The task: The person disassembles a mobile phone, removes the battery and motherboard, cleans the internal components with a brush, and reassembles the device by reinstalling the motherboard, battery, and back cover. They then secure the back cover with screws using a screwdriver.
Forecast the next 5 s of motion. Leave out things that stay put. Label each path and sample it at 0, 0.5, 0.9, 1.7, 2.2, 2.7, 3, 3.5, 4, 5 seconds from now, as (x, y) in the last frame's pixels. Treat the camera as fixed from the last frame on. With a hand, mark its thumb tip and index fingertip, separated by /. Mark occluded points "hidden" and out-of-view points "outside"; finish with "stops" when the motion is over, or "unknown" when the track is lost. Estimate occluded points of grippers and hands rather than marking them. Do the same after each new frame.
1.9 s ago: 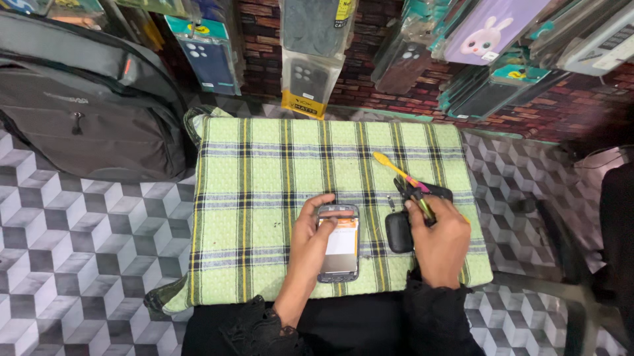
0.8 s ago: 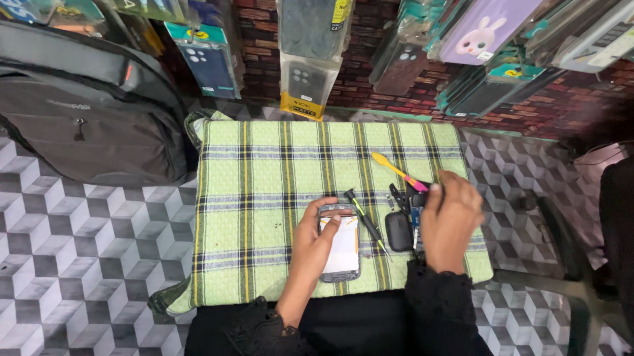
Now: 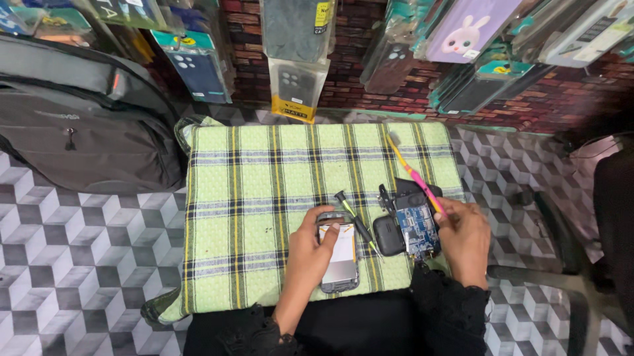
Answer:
grey phone front frame with white display backing: (338, 252) (337, 243) (305, 238) (305, 241) (314, 249) (317, 258) stops
yellow and pink toothbrush: (417, 180) (420, 183) (352, 244) (401, 233) (431, 227) (358, 252) (330, 273) (333, 271) (345, 265) (439, 206)
blue phone motherboard: (416, 225) (416, 225) (416, 225) (416, 225) (412, 233) (323, 254) (294, 254) (270, 244) (257, 241) (274, 246)
left hand: (336, 225)/(333, 208) (336, 217)/(335, 200) (289, 212)/(297, 197) (296, 213)/(300, 198) (318, 225)/(307, 202) (285, 226)/(313, 190) (252, 209)/(302, 189) (231, 207)/(280, 184) (210, 208)/(258, 181) (249, 200)/(299, 187)
right hand: (439, 216)/(440, 201) (441, 199)/(427, 204) (375, 249)/(386, 247) (414, 257)/(410, 241) (402, 252)/(438, 233) (335, 291)/(356, 245) (342, 278)/(347, 275) (341, 277)/(347, 274) (354, 273)/(362, 277) (440, 223)/(448, 211)

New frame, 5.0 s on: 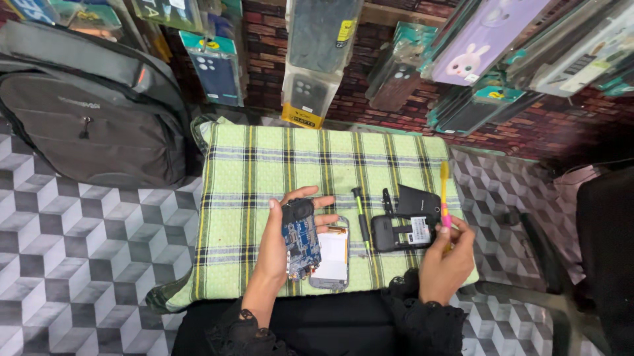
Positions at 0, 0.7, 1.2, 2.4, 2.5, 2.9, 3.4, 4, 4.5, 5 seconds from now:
yellow and pink toothbrush: (446, 214) (451, 226) (453, 232) stops
blue phone motherboard: (301, 237) (301, 238) (298, 239) (301, 249) stops
small black and silver phone part: (387, 201) (387, 201) (387, 201) (431, 194) (412, 192) (371, 206) (340, 223) (329, 222) stops
left hand: (271, 197)/(316, 188) (271, 197)/(312, 189) (270, 198)/(309, 193) (287, 202)/(310, 207) (287, 201)/(311, 207) (287, 201)/(310, 206) (302, 205)/(309, 206) stops
right hand: (445, 231)/(453, 220) (453, 232)/(465, 225) (396, 217)/(400, 208) (437, 205)/(440, 198) (420, 205)/(424, 199) (386, 211)/(388, 204) (357, 223)/(357, 216) (344, 229)/(343, 223) (352, 237)/(336, 225) (368, 222)/(358, 214)

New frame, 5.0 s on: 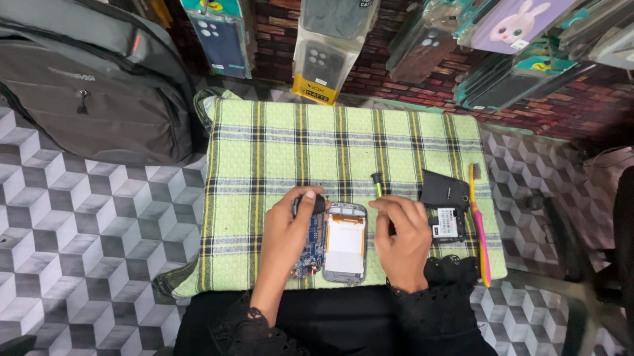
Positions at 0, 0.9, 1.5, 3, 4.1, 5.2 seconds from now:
grey phone front frame with white display backing: (346, 243) (346, 243) (343, 244) (328, 231) (326, 216) (350, 234)
blue phone motherboard: (313, 237) (346, 212) (383, 190) (353, 203) (330, 215) (350, 236)
left hand: (311, 192)/(321, 192) (302, 186)/(308, 169) (345, 233)/(329, 198) (324, 205)/(323, 180) (304, 196)/(303, 169) (347, 214)/(349, 197)
right hand: (384, 210)/(375, 201) (363, 225)/(368, 199) (396, 205)/(402, 187) (371, 212)/(371, 193) (348, 218)/(349, 198) (363, 215)/(365, 200)

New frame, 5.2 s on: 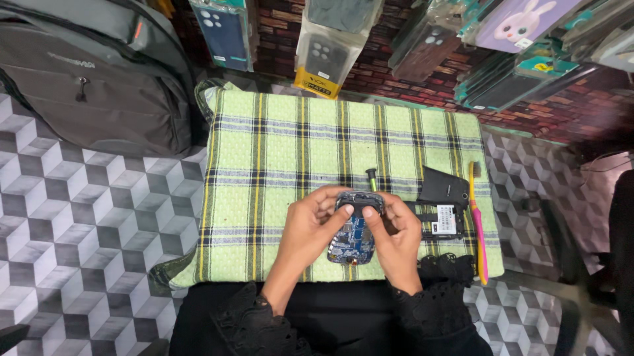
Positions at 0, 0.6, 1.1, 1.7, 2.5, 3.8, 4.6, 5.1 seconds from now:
grey phone front frame with white display backing: (355, 227) (356, 229) (346, 219) (344, 214) (349, 217) (354, 215) stops
blue phone motherboard: (354, 230) (355, 232) (346, 221) (345, 214) (352, 217) stops
left hand: (351, 208)/(354, 192) (353, 207)/(354, 194) (343, 198)/(351, 193) (336, 192)/(346, 190) (346, 199)/(353, 194) (332, 233)/(342, 181) (333, 231)/(340, 180) (335, 226)/(337, 175)
right hand: (367, 210)/(369, 196) (368, 211)/(372, 198) (360, 210)/(366, 183) (325, 235)/(377, 175) (331, 230)/(373, 177) (362, 213)/(388, 175) (365, 212)/(391, 173) (367, 210)/(389, 173)

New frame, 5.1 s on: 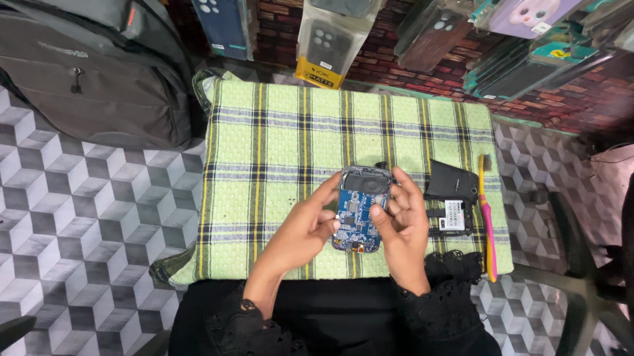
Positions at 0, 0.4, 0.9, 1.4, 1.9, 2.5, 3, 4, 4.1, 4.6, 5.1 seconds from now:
grey phone front frame with white display backing: (362, 209) (361, 207) (364, 208) (361, 208) (361, 209) (359, 208) (363, 203) (369, 198) (369, 198) (371, 199) (385, 197)
blue phone motherboard: (361, 211) (361, 209) (363, 210) (361, 210) (361, 211) (359, 210) (363, 205) (368, 200) (368, 201) (370, 202) (384, 200)
left hand: (339, 222)/(341, 171) (338, 227)/(343, 172) (336, 231)/(347, 172) (336, 223)/(342, 172) (337, 226)/(345, 173) (344, 220)/(341, 175) (333, 217)/(332, 188) (338, 218)/(338, 192) (341, 215)/(343, 189) (340, 218)/(341, 204) (336, 223)/(334, 228)
right hand: (372, 206)/(395, 169) (385, 201)/(392, 170) (388, 201)/(395, 169) (385, 201)/(394, 171) (385, 202)/(393, 172) (385, 203)/(393, 173) (388, 202)/(399, 170) (393, 200)/(405, 168) (395, 200)/(406, 168) (395, 199)/(408, 169) (413, 201)/(428, 171)

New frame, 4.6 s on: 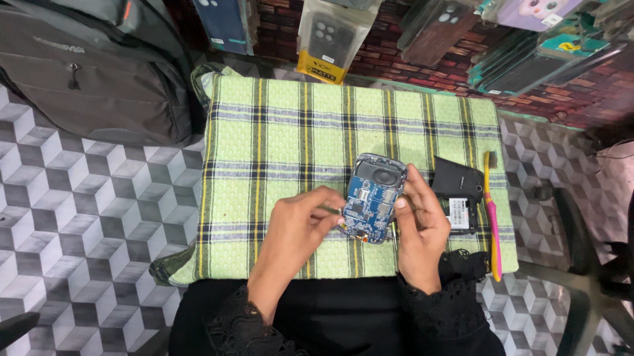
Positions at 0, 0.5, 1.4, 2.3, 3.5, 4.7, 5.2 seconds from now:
grey phone front frame with white display backing: (373, 198) (388, 196) (384, 200) (384, 202) (388, 203) (387, 202) (378, 207)
blue phone motherboard: (372, 201) (387, 199) (383, 202) (383, 204) (387, 206) (386, 205) (377, 209)
left hand: (342, 218)/(343, 203) (337, 223)/(335, 228) (353, 220)/(349, 209) (355, 220)/(355, 206) (358, 218)/(361, 209) (350, 213)/(354, 202) (342, 196)/(355, 192)
right hand: (398, 198)/(411, 167) (416, 201)/(432, 169) (410, 205)/(425, 173) (413, 206)/(427, 174) (417, 205)/(432, 171) (414, 206)/(429, 174) (406, 208)/(419, 174)

